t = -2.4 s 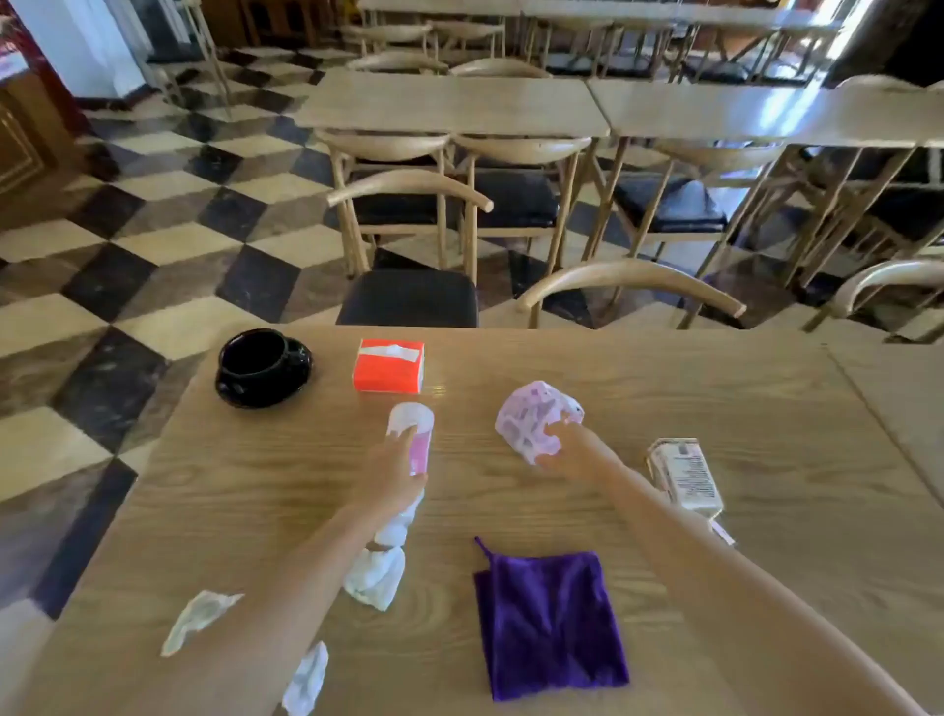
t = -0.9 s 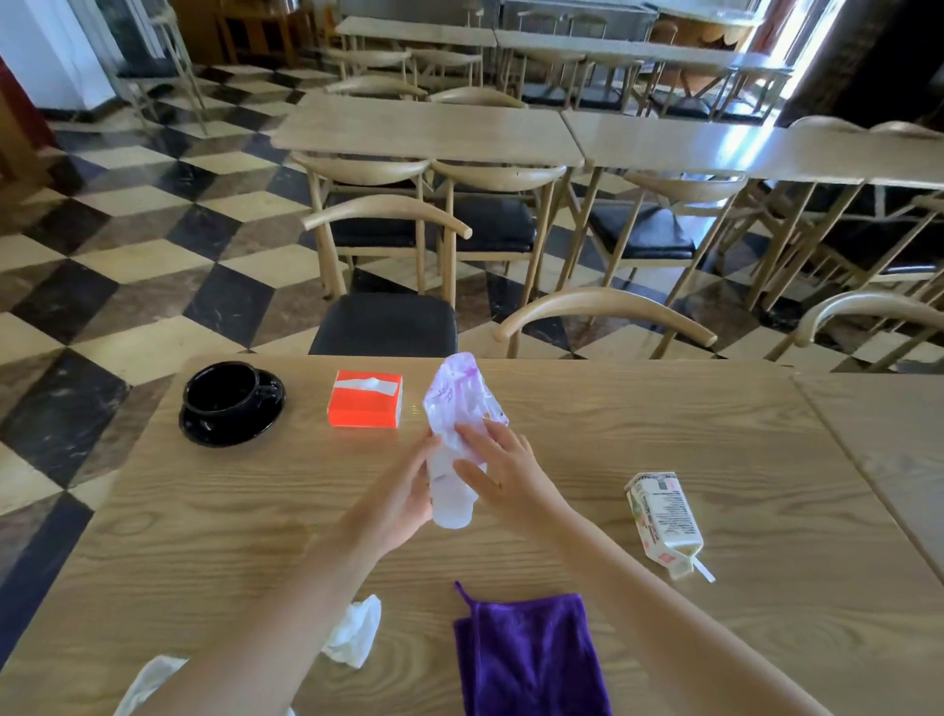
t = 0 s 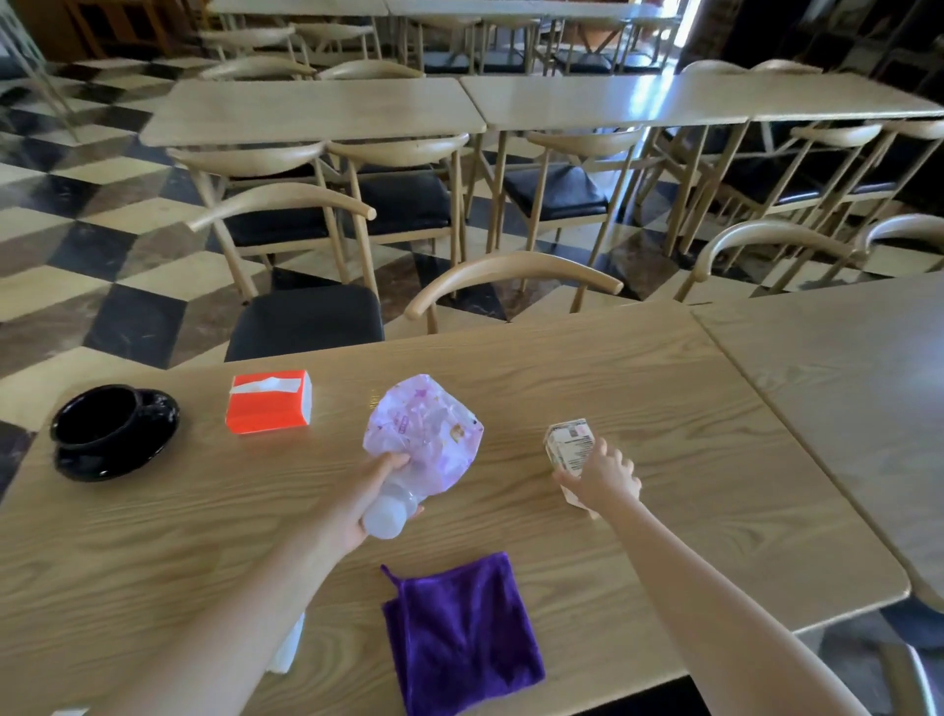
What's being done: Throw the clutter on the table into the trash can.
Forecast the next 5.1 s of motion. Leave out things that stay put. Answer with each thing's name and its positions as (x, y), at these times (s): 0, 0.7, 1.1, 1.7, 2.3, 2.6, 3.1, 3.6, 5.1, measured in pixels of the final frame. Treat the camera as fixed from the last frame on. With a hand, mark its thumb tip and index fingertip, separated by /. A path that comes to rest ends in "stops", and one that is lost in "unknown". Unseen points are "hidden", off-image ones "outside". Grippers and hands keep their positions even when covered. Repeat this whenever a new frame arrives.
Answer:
white plastic bottle with pink label: (392, 505) (290, 531) (100, 636) outside outside outside outside hidden hidden
crumpled lilac plastic bag: (425, 430) (268, 462) (27, 562) outside outside outside outside outside outside
small drink carton with straw: (575, 458) (317, 417) (112, 501) outside outside outside outside outside outside
crumpled white tissue: (289, 644) (289, 644) (289, 644) hidden hidden hidden hidden hidden (255, 629)
left hand: (412, 455)/(418, 452) (294, 473)/(299, 472) (76, 555)/(106, 544) outside outside outside outside outside outside
right hand: (555, 469)/(602, 442) (317, 449)/(331, 379) (100, 556)/(112, 453) outside outside outside outside outside (265, 651)/(239, 615)

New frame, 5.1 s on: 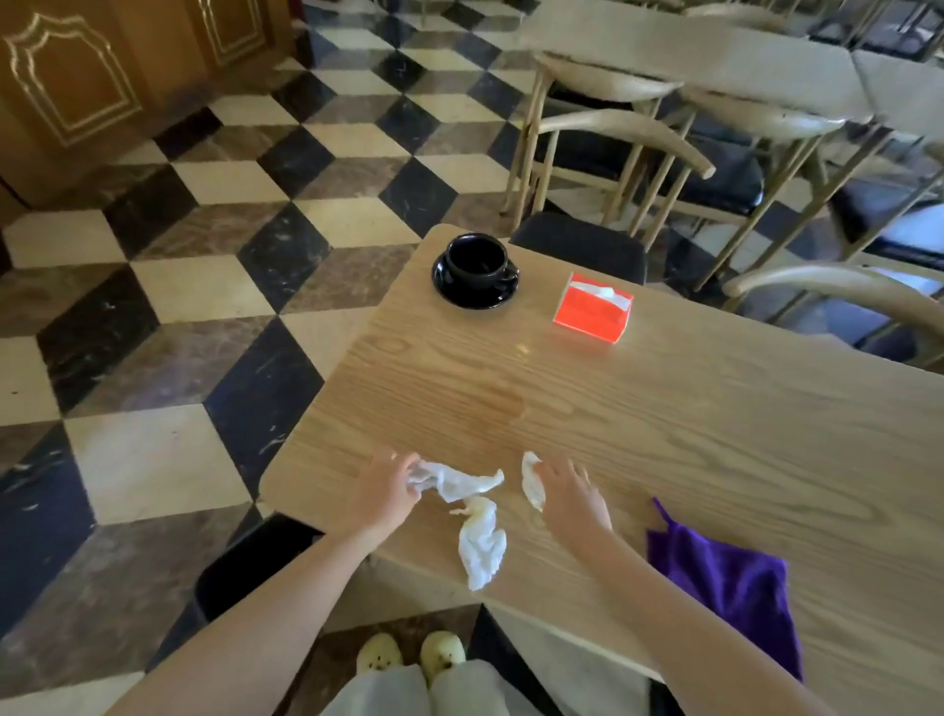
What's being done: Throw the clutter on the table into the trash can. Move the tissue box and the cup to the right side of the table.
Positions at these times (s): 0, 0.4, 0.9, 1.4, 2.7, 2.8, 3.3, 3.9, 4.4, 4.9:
crumpled white tissue: (454, 480) (441, 489) (440, 472) (369, 461) (122, 527) (128, 534) (238, 556) hidden hidden hidden
crumpled white tissue: (534, 480) (521, 471) (500, 457) (363, 478) outside outside (156, 548) hidden hidden hidden
stained crumpled white tissue: (481, 542) (479, 545) (467, 450) (370, 459) (104, 528) (112, 533) (227, 555) hidden hidden hidden
left hand: (408, 489)/(418, 471) (413, 501)/(426, 492) (427, 477)/(433, 464) (360, 453)/(365, 432) (60, 543)/(44, 535) (89, 538)/(86, 524) (217, 556)/(217, 553) (203, 560)/(208, 553) (182, 445)/(194, 442) (346, 342)/(356, 339)
right hand: (552, 502)/(537, 463) (482, 546)/(480, 499) (481, 457)/(477, 428) (370, 457)/(359, 448) (100, 534)/(98, 515) (107, 534)/(104, 520) (219, 546)/(217, 537) (229, 546)/(233, 517) (206, 427)/(221, 414) (395, 354)/(392, 341)

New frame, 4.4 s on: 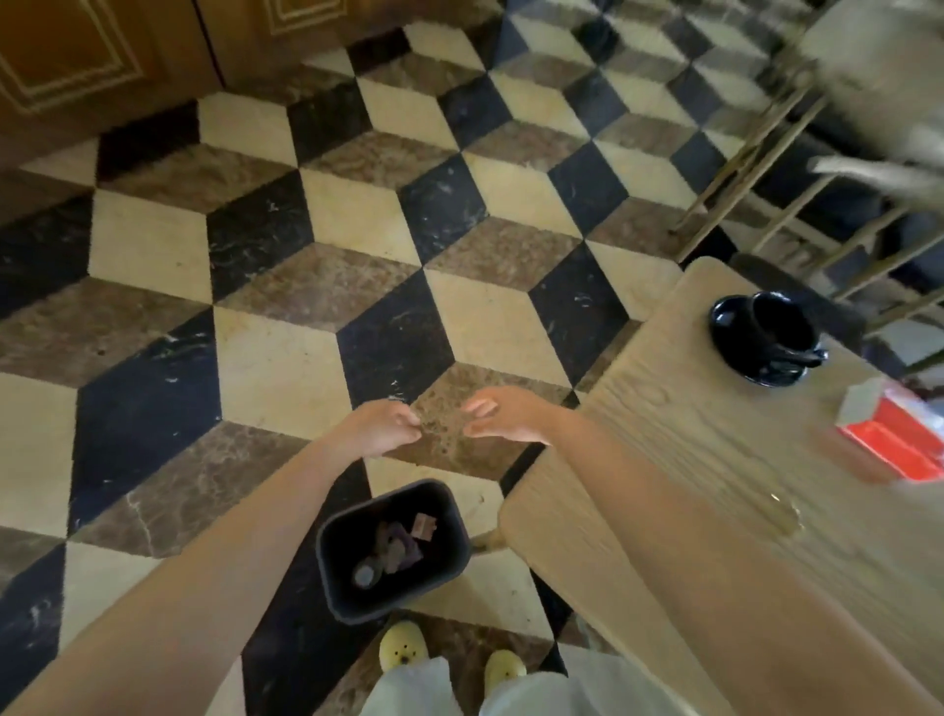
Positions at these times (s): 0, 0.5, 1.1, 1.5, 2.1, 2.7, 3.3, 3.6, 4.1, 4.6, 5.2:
orange tissue box: (895, 431) (895, 431) (895, 431) (895, 431) (902, 429) outside outside outside outside outside outside
left hand: (419, 431)/(421, 426) (681, 406)/(679, 400) (922, 447)/(904, 431) (914, 453)/(897, 437) (877, 440)/(881, 375) (935, 471)/(939, 391) outside outside outside outside (894, 479)/(845, 449)
right hand: (463, 429)/(464, 410) (756, 450)/(736, 424) outside outside (919, 479)/outside outside outside outside outside outside outside

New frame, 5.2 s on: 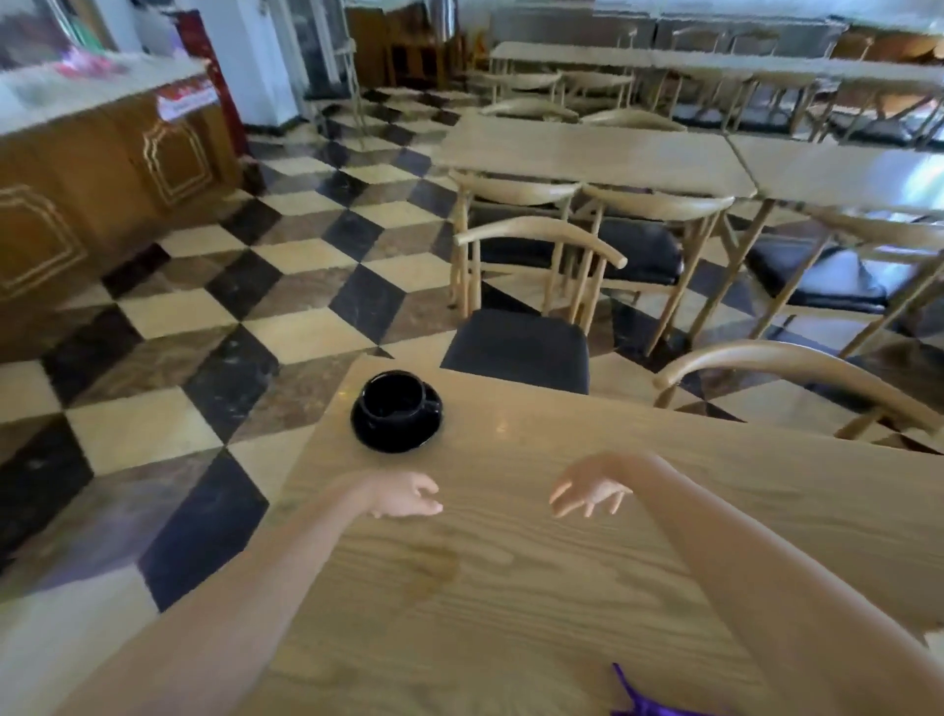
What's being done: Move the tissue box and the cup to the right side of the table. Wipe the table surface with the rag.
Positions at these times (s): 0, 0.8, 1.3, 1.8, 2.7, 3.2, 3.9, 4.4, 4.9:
black cup with saucer: (397, 410) (397, 410) (397, 412) (420, 416) (765, 561) (865, 641) (869, 640) (876, 643) (876, 643)
purple rag: (649, 704) (649, 704) (649, 704) (649, 704) (649, 704) (649, 704) (649, 704) outside outside
left hand: (446, 504)/(439, 487) (351, 417)/(349, 393) (366, 420)/(368, 390) (383, 423)/(385, 387) (700, 551)/(721, 516) (795, 615)/(805, 577) (797, 623)/(803, 580) outside/(699, 711) (676, 708)/(680, 679)
right hand: (553, 511)/(548, 502) (446, 416)/(453, 395) (431, 427)/(436, 398) (455, 434)/(458, 403) (821, 617)/(824, 570) (930, 712)/(934, 663) outside/(943, 678) outside outside/(736, 668)

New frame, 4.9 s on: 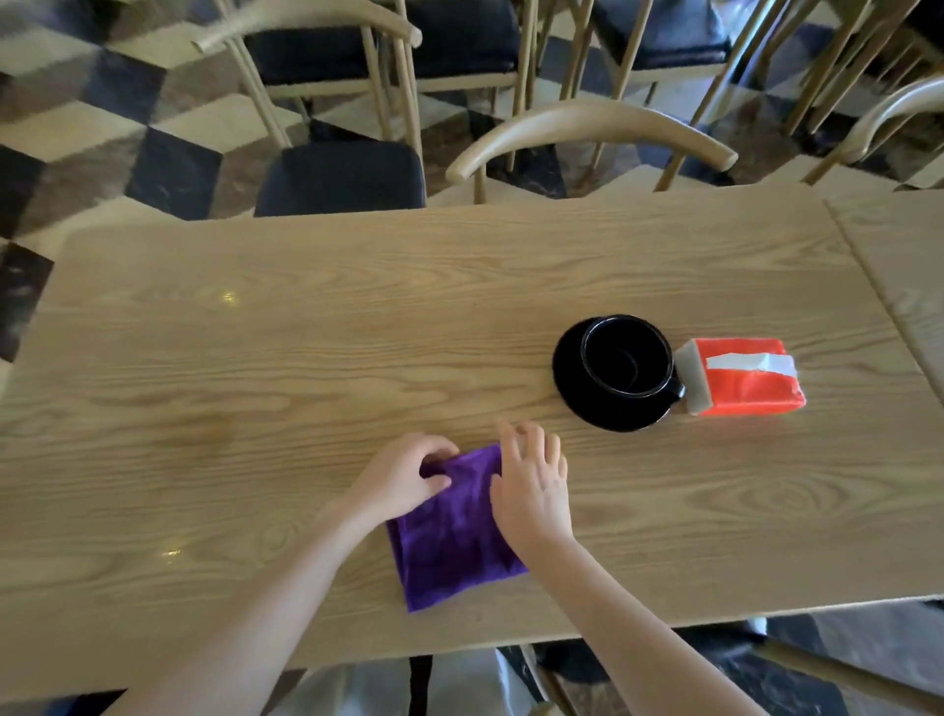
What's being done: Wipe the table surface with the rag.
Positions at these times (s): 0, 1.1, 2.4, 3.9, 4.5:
purple rag: (462, 524) (443, 395) (347, 250) (324, 247) (58, 289)
left hand: (447, 478)/(455, 454) (357, 391)/(353, 354) (106, 300)/(97, 267) (67, 348)/(60, 314) (20, 448)/(30, 410)
right hand: (493, 480)/(497, 430) (406, 381)/(419, 342) (328, 252)/(344, 229) (311, 254)/(324, 237) (41, 308)/(43, 294)

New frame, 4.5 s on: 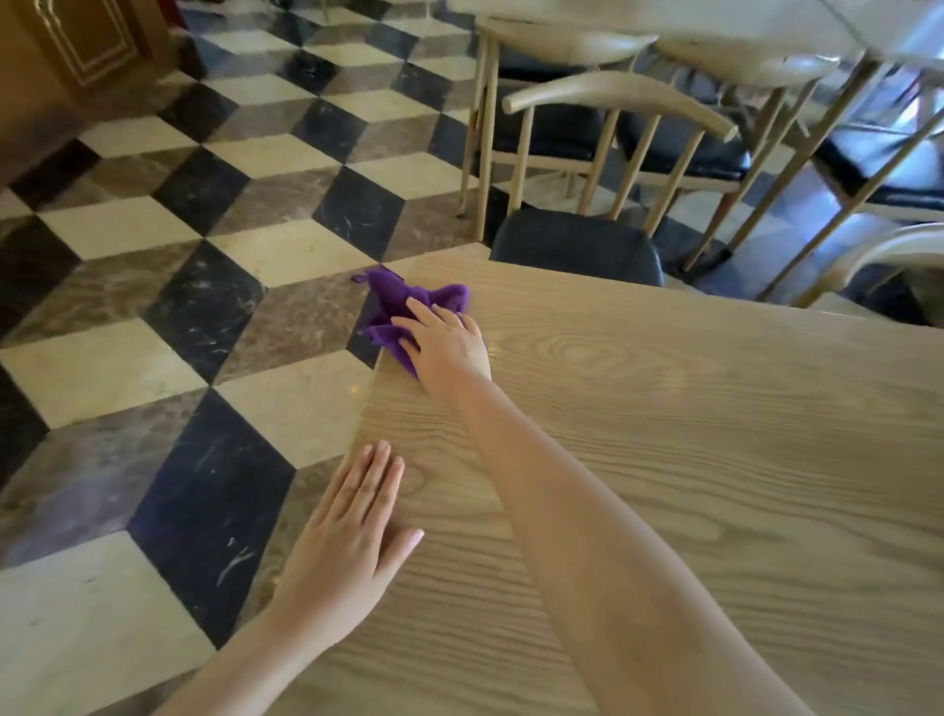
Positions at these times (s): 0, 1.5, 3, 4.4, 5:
purple rag: (415, 316) (907, 516) (880, 587) (377, 482) (379, 576)
left hand: (423, 524)/(392, 460) (428, 647)/(378, 558) (425, 686)/(382, 587) outside/(354, 688) outside
right hand: (404, 335)/(396, 318) (902, 541)/(879, 497) (843, 569)/(833, 516) (344, 499)/(346, 453) (347, 602)/(348, 539)

